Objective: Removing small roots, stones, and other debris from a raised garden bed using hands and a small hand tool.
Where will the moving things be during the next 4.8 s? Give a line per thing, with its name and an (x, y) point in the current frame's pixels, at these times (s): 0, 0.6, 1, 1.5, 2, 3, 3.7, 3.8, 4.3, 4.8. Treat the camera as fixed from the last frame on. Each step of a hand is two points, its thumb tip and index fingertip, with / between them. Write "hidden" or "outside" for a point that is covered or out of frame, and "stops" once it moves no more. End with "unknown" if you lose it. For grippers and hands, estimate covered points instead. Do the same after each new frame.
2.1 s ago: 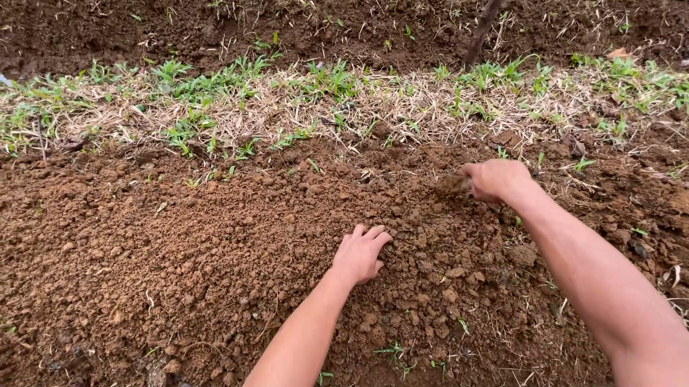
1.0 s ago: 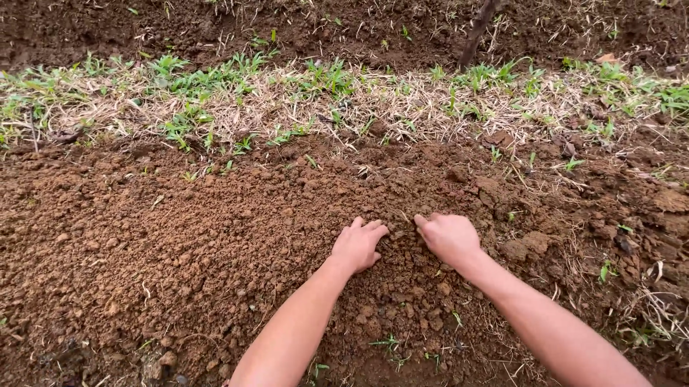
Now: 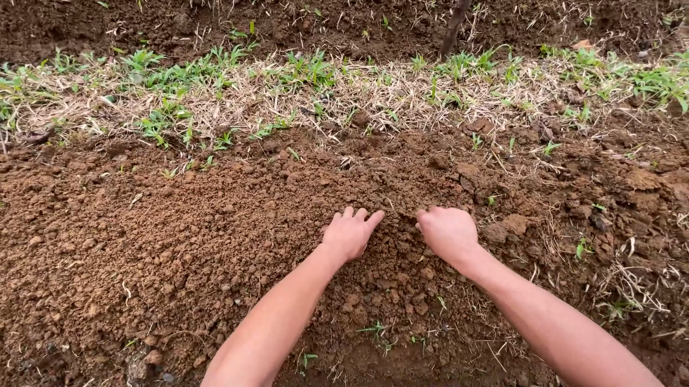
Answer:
small hand trowel with dark blue handle: (416, 218) (429, 233) (412, 246) (422, 219) (401, 213) (417, 219) (417, 211) (417, 212) (418, 210) (419, 205)
left hand: (364, 241)/(378, 217) (383, 255)/(390, 250) (383, 244)/(382, 243) (357, 226)/(354, 223) (379, 219)/(395, 189) (380, 230)/(386, 210) (384, 219)/(391, 198) stops
right hand: (424, 225)/(425, 221) (436, 238)/(436, 234) (417, 253)/(416, 248) (428, 223)/(426, 215) (410, 226)/(405, 213) (434, 229)/(442, 218) (423, 221)/(441, 213) (423, 222)/(441, 214) (424, 220)/(443, 212) (425, 216)/(442, 207)

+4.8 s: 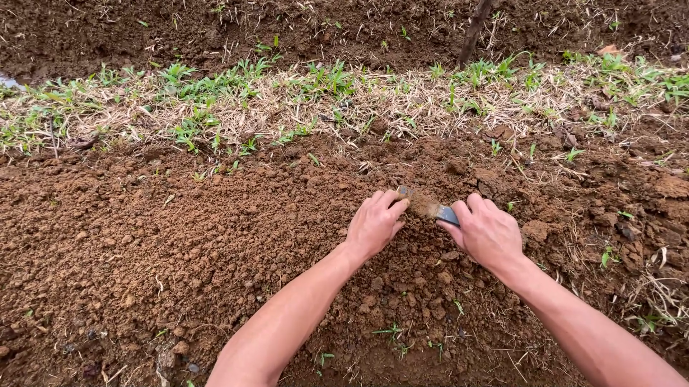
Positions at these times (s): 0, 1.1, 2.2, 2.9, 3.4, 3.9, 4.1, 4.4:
small hand trowel with dark blue handle: (436, 211) (435, 208) (430, 222) (473, 219) (445, 219) (459, 220) (457, 218) (456, 204)
left hand: (399, 222)/(405, 205) (394, 207)/(407, 188) (410, 225)/(408, 218) (378, 238)/(374, 216) (386, 248)/(385, 215) stops
right hand: (442, 222)/(460, 214) (441, 214)/(433, 223) (440, 223)/(431, 237) (482, 225)/(485, 225) (452, 221)/(457, 231) (465, 221)/(465, 226) (456, 222)/(459, 229) (464, 211)/(466, 210)

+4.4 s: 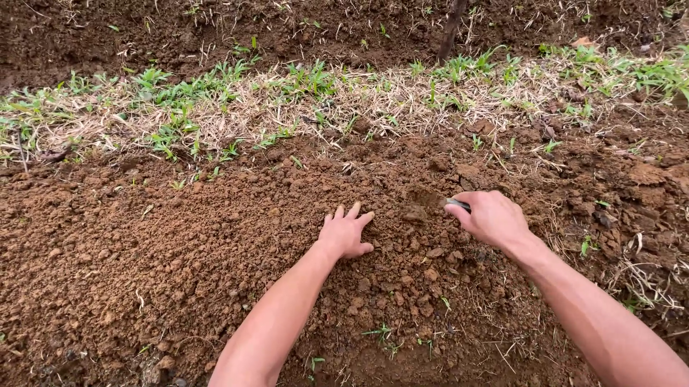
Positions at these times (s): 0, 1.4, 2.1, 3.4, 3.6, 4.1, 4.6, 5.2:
small hand trowel with dark blue handle: (444, 202) (424, 212) (416, 213) (454, 193) (420, 205) (455, 194) (429, 206) (423, 204)
right hand: (452, 209)/(454, 207) (425, 216)/(432, 224) (420, 212)/(430, 220) (462, 203)/(466, 196) (433, 211)/(438, 214) (459, 201)/(462, 200) (431, 215)/(440, 214) (426, 209)/(428, 207)

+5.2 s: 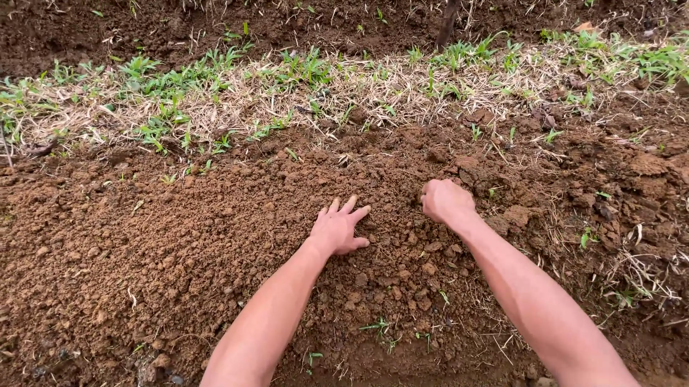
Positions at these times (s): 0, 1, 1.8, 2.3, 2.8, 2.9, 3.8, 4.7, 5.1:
small hand trowel with dark blue handle: (421, 197) (432, 222) (483, 230) (450, 225) (499, 252) (507, 265) (478, 264) (447, 269) (472, 251)
left hand: (370, 245)/(370, 209) (371, 244)/(371, 209) (371, 246)/(371, 210) (374, 246)/(367, 212) (444, 286)/(464, 244) (445, 284)/(463, 240) (429, 279)/(448, 231) (420, 299)/(453, 252) (406, 232)/(410, 219)
right hand: (423, 202)/(426, 199) (437, 224)/(434, 220) (490, 237)/(499, 238) (453, 231)/(465, 234) (499, 263)/(509, 275) (512, 278)/(517, 283) (493, 267)/(487, 261) (456, 273)/(453, 265) (485, 271)/(476, 253)

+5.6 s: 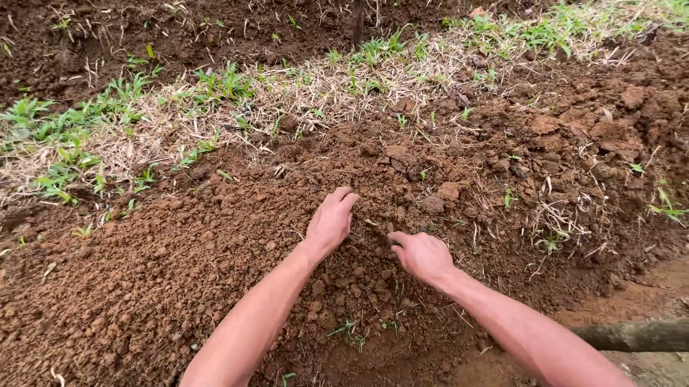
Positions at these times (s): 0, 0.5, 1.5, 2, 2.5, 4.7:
small hand trowel with dark blue handle: (389, 238) (408, 235) (368, 213) (372, 191) hidden hidden
left hand: (346, 216)/(355, 201) (365, 226)/(351, 212) (349, 214)/(338, 212) (314, 223)/(317, 211) (307, 245)/(286, 211) unknown
right hand: (394, 251)/(390, 242) (414, 242)/(407, 236) (380, 223)/(371, 214) (379, 205)/(376, 195) (322, 208)/(323, 209) unknown

